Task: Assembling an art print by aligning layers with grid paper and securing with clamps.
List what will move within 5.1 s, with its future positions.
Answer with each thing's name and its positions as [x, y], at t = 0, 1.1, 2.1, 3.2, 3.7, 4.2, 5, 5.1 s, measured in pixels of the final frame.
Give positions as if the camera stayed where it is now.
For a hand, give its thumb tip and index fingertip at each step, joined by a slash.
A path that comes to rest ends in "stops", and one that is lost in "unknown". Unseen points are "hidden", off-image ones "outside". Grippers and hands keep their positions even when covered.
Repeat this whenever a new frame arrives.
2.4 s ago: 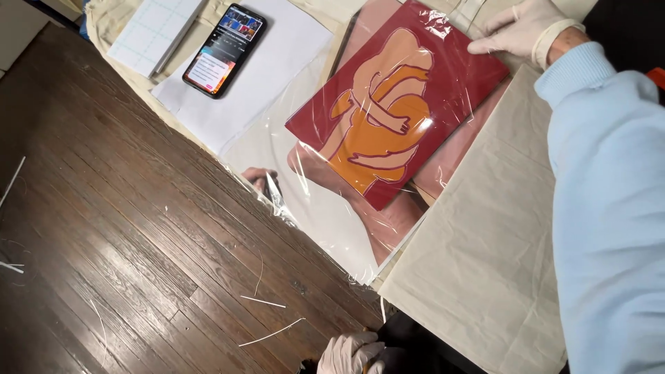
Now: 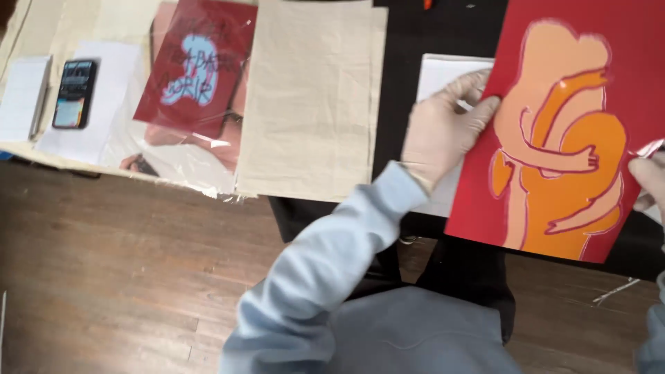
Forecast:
red art print of embracing figures: [566, 125] [490, 136] [487, 160] [494, 161] [491, 163] [485, 165] stops
left hand: [496, 100]/[492, 68] [430, 188]/[437, 148] [420, 216]/[429, 185] [421, 218]/[431, 187] [422, 214]/[432, 184] [418, 216]/[427, 187] stops
right hand: [635, 167]/[624, 166] [569, 196]/[577, 179] [527, 231]/[530, 213] [536, 232]/[538, 213] [531, 232]/[535, 213] stops

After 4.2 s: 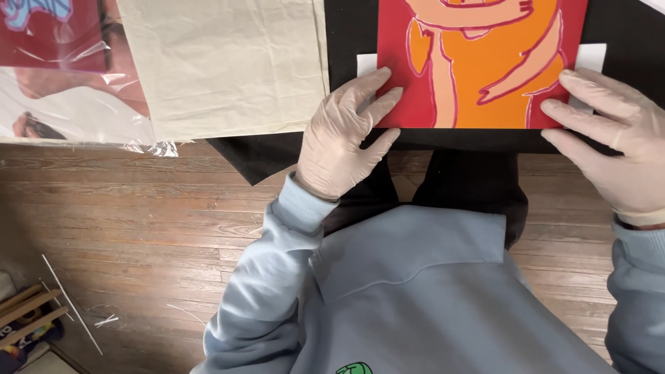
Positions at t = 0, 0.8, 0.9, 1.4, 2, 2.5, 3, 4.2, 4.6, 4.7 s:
red art print of embracing figures: [480, 36] [476, 38] [476, 35] [489, 29] [491, 31] [479, 62] [476, 70] [487, 66] stops
left hand: [395, 132]/[399, 91] [396, 130]/[400, 88] [395, 131]/[400, 91] [398, 131]/[404, 89] [396, 130]/[403, 89] [390, 134]/[399, 90] [400, 126]/[399, 81] [410, 124]/[419, 79] [425, 125]/[417, 77] [427, 122]/[418, 75]
right hand: [546, 128]/[551, 102] [545, 129]/[547, 101] [544, 125]/[551, 98] [560, 127]/[564, 98] [559, 128]/[567, 101] [548, 132]/[555, 102] [560, 120]/[567, 95] [556, 120]/[567, 98] [555, 119]/[565, 95] [556, 121]/[572, 101]

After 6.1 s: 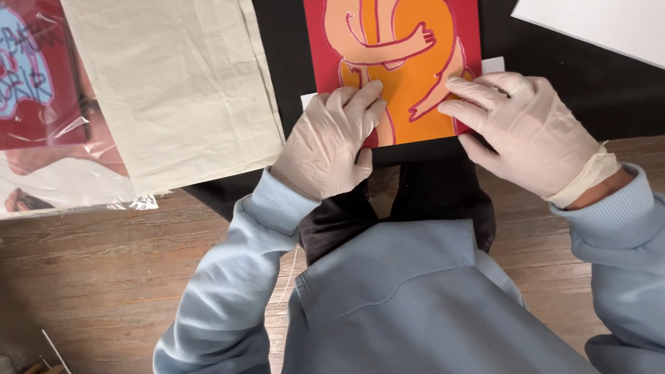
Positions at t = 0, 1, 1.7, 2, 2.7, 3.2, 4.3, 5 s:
red art print of embracing figures: [395, 47] [398, 47] [399, 15] [400, 9] [397, 24] [394, 27] [393, 54] [396, 82]
left hand: [365, 151]/[373, 102] [380, 87]/[368, 73] outside outside outside outside [358, 172]/[356, 130] [349, 160]/[354, 139]
right hand: [462, 135]/[449, 104] [451, 114]/[439, 85] [454, 107]/[459, 91] [454, 106]/[459, 89] [449, 116]/[445, 94] [445, 119]/[442, 91] [442, 117]/[442, 96] [462, 113]/[442, 93]

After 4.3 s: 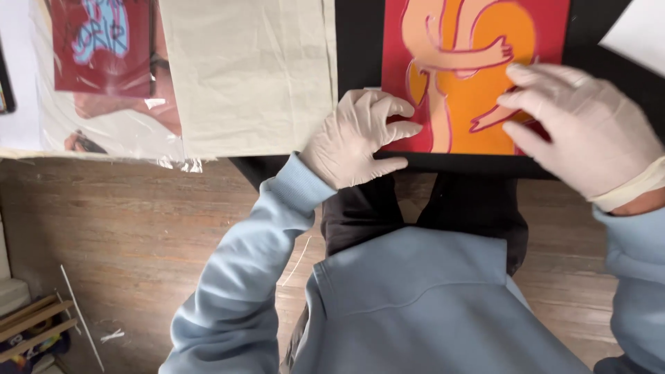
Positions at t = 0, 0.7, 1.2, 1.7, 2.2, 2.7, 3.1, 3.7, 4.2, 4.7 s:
red art print of embracing figures: [473, 52] [468, 81] [468, 91] [464, 96] [466, 97] [467, 96] [466, 94] [466, 89] [465, 77] [463, 83]
left hand: [405, 165]/[415, 122] [397, 151]/[410, 131] [395, 154]/[406, 133] [391, 153]/[402, 132] [394, 156]/[405, 133] [395, 158]/[405, 136] [395, 158]/[405, 136] [394, 154]/[403, 134] [393, 154]/[402, 132] [391, 164]/[413, 117]
right hand: [509, 125]/[514, 103] [532, 125]/[515, 101] [529, 160]/[506, 102] [527, 154]/[502, 98] [530, 155]/[505, 97] [529, 156]/[505, 99] [528, 155]/[506, 97] [522, 158]/[507, 97] [519, 158]/[507, 107] [512, 159]/[501, 109]

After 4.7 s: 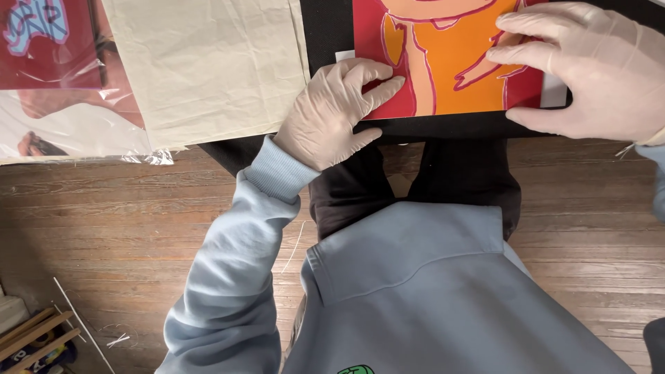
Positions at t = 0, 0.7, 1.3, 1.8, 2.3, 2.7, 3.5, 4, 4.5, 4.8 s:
red art print of embracing figures: [449, 25] outside outside outside outside outside outside outside outside outside
folded white paper strip: hidden outside outside [609, 12] [517, 53] [453, 81] [452, 69] [448, 57] stops
left hand: [377, 131]/[396, 73] [429, 58]/[420, 41] [439, 40]/outside [433, 35]/outside [434, 33]/[442, 8] [435, 33]/[441, 5] outside outside stops

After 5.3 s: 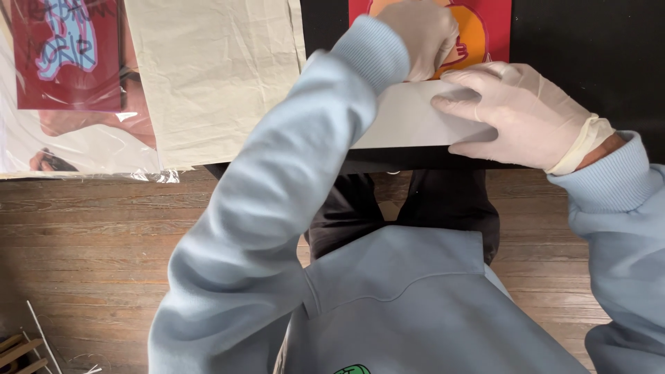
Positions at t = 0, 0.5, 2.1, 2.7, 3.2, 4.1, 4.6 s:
red art print of embracing figures: [447, 47] [428, 48] [426, 36] [447, 38] stops
folded white paper strip: [421, 114] [420, 112] [417, 119] [445, 124] [439, 122] [447, 122] [450, 120]
orange spring clamp: hidden hidden hidden [654, 45] [595, 195] [500, 176] [505, 166]
left hand: [419, 64]/[427, 63] [404, 146]/[427, 113] [421, 154]/[436, 124] [421, 141]/[453, 122] [426, 137]/[446, 118] [436, 146]/[457, 121] [434, 147]/[460, 122]

